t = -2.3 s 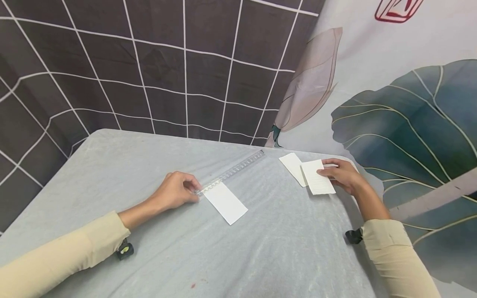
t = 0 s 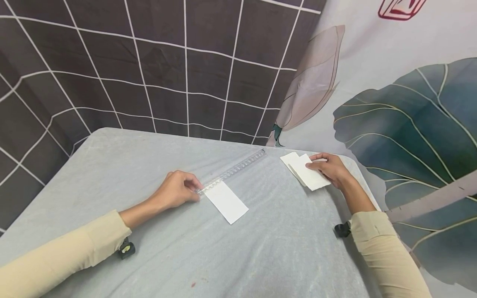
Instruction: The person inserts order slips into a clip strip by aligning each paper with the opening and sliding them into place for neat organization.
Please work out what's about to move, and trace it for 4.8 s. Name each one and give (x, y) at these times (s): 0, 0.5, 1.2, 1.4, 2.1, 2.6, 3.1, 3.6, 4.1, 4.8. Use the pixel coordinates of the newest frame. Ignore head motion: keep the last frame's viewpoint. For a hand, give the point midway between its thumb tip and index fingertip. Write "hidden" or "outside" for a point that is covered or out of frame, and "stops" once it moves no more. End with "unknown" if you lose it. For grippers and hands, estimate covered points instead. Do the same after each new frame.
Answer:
white paper order slip: (309, 172) (307, 172) (303, 170) (302, 171) (298, 172) (297, 171) (295, 170) (292, 167) (289, 166) (286, 165)
right hand: (312, 163) (309, 161) (306, 160) (305, 160) (301, 159) (300, 158) (298, 158) (296, 157) (293, 157) (289, 156)

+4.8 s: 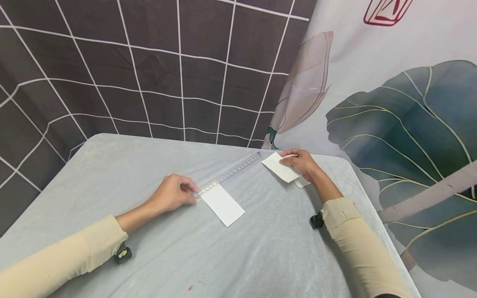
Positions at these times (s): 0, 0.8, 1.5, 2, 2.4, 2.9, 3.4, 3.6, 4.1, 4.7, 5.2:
white paper order slip: (281, 167) (277, 167) (275, 166) (273, 166) (272, 166) (271, 165) (270, 166) stops
right hand: (284, 158) (281, 158) (278, 157) (276, 157) (275, 156) (273, 155) (272, 156) stops

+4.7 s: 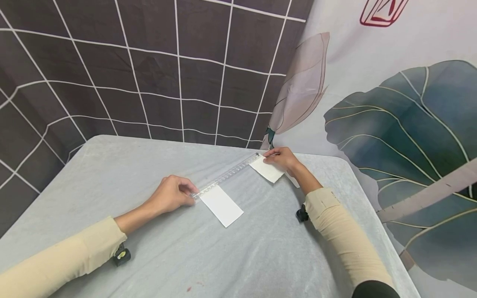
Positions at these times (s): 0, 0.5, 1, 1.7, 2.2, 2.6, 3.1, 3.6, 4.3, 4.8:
right hand: (268, 158) (267, 159) (266, 160) (265, 161) (265, 161) (264, 161) (261, 162) stops

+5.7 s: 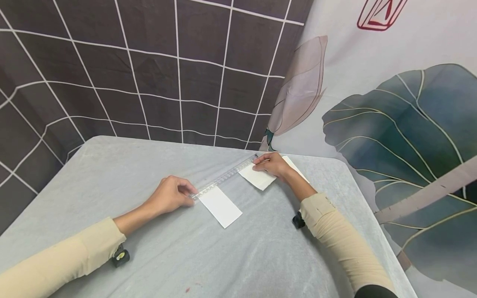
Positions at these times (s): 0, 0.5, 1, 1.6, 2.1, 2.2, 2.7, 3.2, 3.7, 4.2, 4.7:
white paper order slip: (256, 175) (257, 175) (256, 175) (255, 175) (254, 176) (254, 176) (252, 177) (250, 180) (249, 180) (247, 182) (244, 184)
right hand: (257, 166) (256, 167) (256, 168) (255, 168) (253, 169) (253, 169) (252, 170) (249, 172) (249, 172) (247, 173) (244, 175)

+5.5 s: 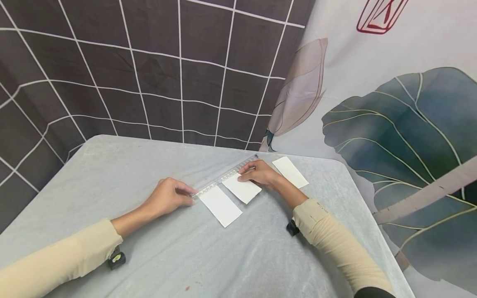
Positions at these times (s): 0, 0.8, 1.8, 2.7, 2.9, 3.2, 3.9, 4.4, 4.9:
right hand: (242, 178) (241, 178) (240, 179) (241, 180) (243, 180) (249, 178) (265, 172) (269, 171) (274, 169)

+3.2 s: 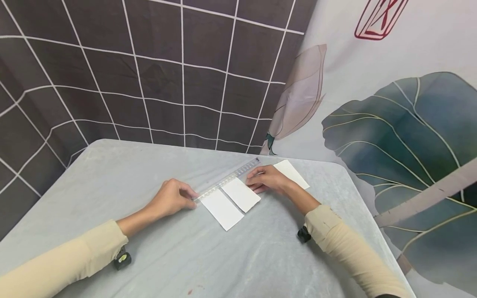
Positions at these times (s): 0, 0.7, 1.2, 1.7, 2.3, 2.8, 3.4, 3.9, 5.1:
right hand: (250, 181) (266, 175) (270, 174) (274, 172) (280, 170) (287, 170) (290, 170) (294, 171) (302, 170)

